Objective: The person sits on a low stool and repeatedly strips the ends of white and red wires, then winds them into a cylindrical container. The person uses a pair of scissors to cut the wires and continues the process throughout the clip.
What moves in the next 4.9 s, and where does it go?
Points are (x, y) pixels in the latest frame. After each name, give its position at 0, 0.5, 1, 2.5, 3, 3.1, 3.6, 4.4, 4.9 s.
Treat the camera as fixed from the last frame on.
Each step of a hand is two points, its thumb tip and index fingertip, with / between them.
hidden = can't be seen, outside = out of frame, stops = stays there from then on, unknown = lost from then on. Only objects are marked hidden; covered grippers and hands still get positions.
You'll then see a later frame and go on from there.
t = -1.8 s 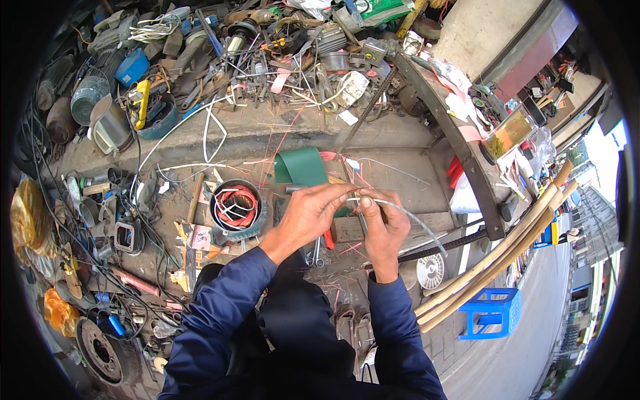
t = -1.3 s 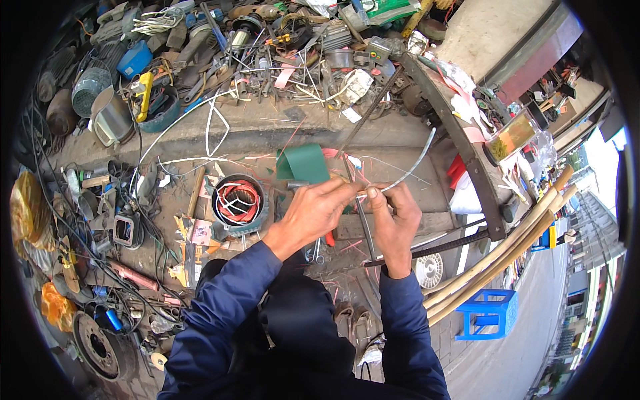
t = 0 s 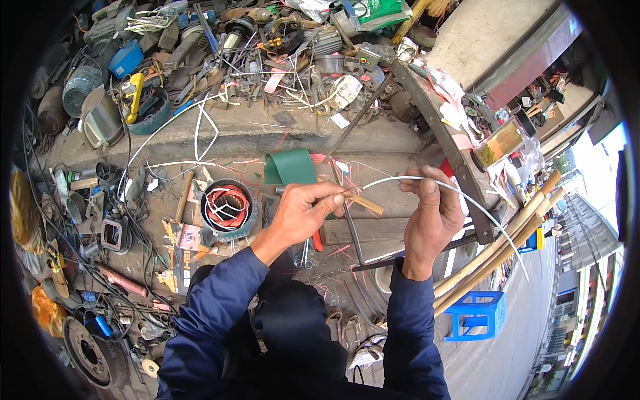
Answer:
white insulating sleeve: (462, 193) (460, 192) (455, 193) (403, 201) (347, 219) (341, 216) (291, 207) (278, 205) (264, 199)
thin copper lead wire: (350, 190) (349, 190) (347, 192) (317, 207) hidden hidden hidden (310, 221) (288, 222)
left hand: (344, 197)/(349, 192) (343, 198)/(348, 193) (344, 199)/(348, 195) (304, 214)/(308, 205) (272, 216)/(283, 196) (263, 216)/(274, 192) (292, 221)/(298, 196) (316, 242)/(323, 225) (303, 261)/(301, 252)
right hand: (426, 180)/(422, 167) (425, 178)/(421, 165) (397, 182)/(392, 170) (338, 207)/(338, 202) (294, 211)/(295, 205) (291, 211)/(291, 204) (262, 194)/(265, 189) (249, 191)/(250, 188) (294, 208)/(286, 214)

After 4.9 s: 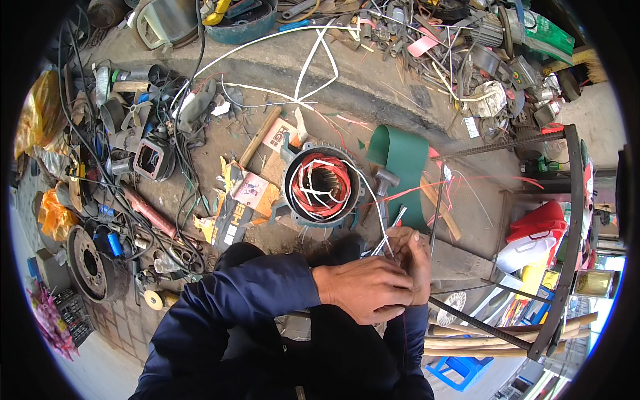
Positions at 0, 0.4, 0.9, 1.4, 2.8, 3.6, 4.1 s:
white insulating sleeve: (375, 198) (395, 174) (396, 166) (400, 168) (395, 165) (384, 172) (381, 173)
thin copper lead wire: (398, 251) (377, 239) (352, 225) (345, 232) (342, 226) (335, 203) (334, 224)
left hand: (396, 309)/(400, 299) (378, 273)/(387, 267) (335, 243)/(333, 234) (328, 245)/(334, 257) (317, 236)/(325, 244) (332, 212)/(335, 201) (333, 201)/(333, 199)
right hand: (409, 233)/(392, 229) (387, 227)/(381, 223) (392, 208)/(389, 204) (370, 225)/(369, 222) (368, 222)/(366, 217) (341, 205)/(336, 199) (346, 231)/(346, 224)

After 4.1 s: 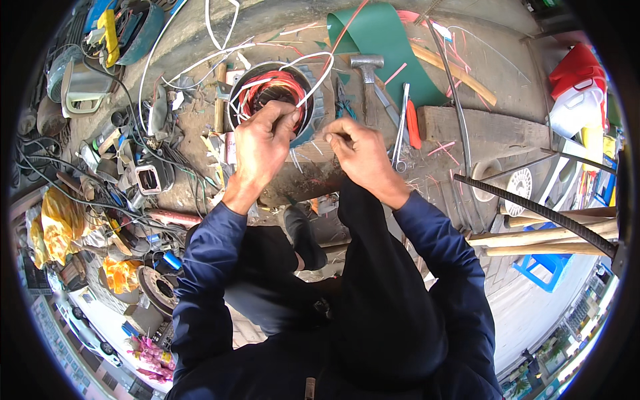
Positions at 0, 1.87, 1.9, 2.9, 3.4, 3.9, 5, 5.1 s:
white insulating sleeve: (330, 57) (303, 74) (303, 73) (301, 105) (307, 105) (307, 117) stops
thin copper lead wire: (312, 138) (334, 167) (334, 166) (321, 143) (319, 146) (327, 159) (310, 166) (311, 163)
left hand: (292, 115)/(292, 113) (313, 116)/(308, 106) (312, 115)/(306, 106) (274, 79)/(282, 74) (287, 95)/(299, 86) (281, 111)/(303, 95) (276, 104)/(304, 94) (275, 105)/(304, 94)
right hand: (330, 138)/(327, 131) (351, 174)/(357, 176) (354, 174)/(360, 176) (324, 149)/(327, 137) (316, 150)/(324, 141) (325, 160)/(330, 155) (308, 171)/(304, 156) (308, 166)/(305, 154)

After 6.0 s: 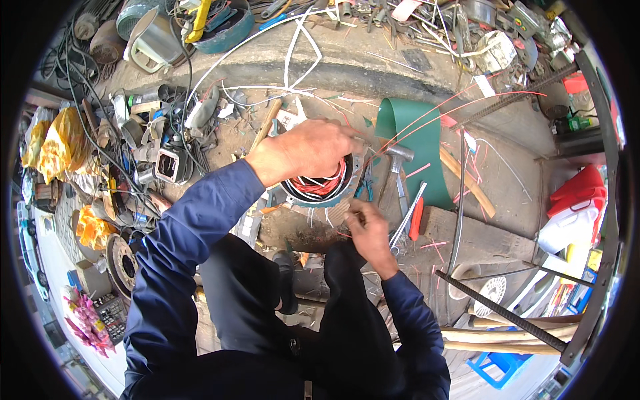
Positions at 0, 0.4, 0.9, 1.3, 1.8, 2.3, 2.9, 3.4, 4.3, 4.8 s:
white insulating sleeve: (507, 164) (507, 164) (507, 164) (507, 164) (507, 164) (507, 164) (507, 164) (507, 166) (467, 233) (450, 251)
thin copper lead wire: (430, 115) (308, 191) (396, 278) (401, 237) (347, 267) (496, 258) (366, 165) (398, 209) (363, 141) (339, 147)
left hand: (330, 158)/(354, 153) (307, 189)/(314, 180) (343, 212)/(354, 205) (361, 238)/(369, 227) (412, 368)/(418, 361) (349, 212)/(361, 190) (338, 180)/(337, 175) (329, 188)/(330, 186) (330, 186)/(331, 182) (323, 187)/(323, 185)
right hand: (347, 215)/(352, 201) (359, 184)/(357, 184) (547, 375)/(551, 357) (445, 230)/(439, 225) (356, 215)/(353, 207) (436, 231)/(430, 220) (476, 197)/(478, 195) (461, 198)/(456, 197) (458, 235)/(457, 222) (387, 232)/(386, 220)

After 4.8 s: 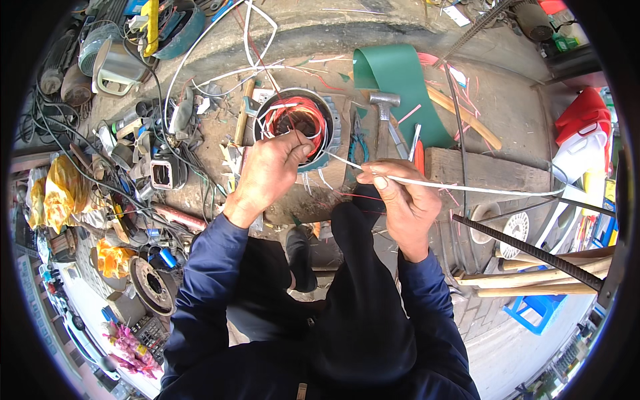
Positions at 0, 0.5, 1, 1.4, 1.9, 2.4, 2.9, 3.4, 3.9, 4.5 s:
white insulating sleeve: (455, 187) (456, 169) (463, 173) (461, 188) (440, 165) (439, 166) (441, 166) (447, 167) (486, 189) (469, 142)
thin copper lead wire: (275, 90) (311, 150) (335, 165) (325, 178) hidden hidden hidden hidden hidden hidden
left hand: (305, 149)/(306, 147) (315, 154)/(317, 148) (317, 170)/(334, 159) (311, 179)/(324, 173) (308, 178)/(323, 174) (307, 178)/(321, 175) (307, 178)/(321, 175) (308, 177)/(321, 174) (416, 197)/(420, 187) (412, 164)/(409, 163)
right hand: (377, 177)/(373, 164) (345, 169)/(344, 157) (351, 170)/(361, 155) (365, 187)/(355, 186) (336, 180)/(329, 183) (333, 183)/(327, 185) (332, 186)/(327, 190) (337, 190)/(333, 193) (429, 199)/(425, 200) (422, 174)/(422, 178)

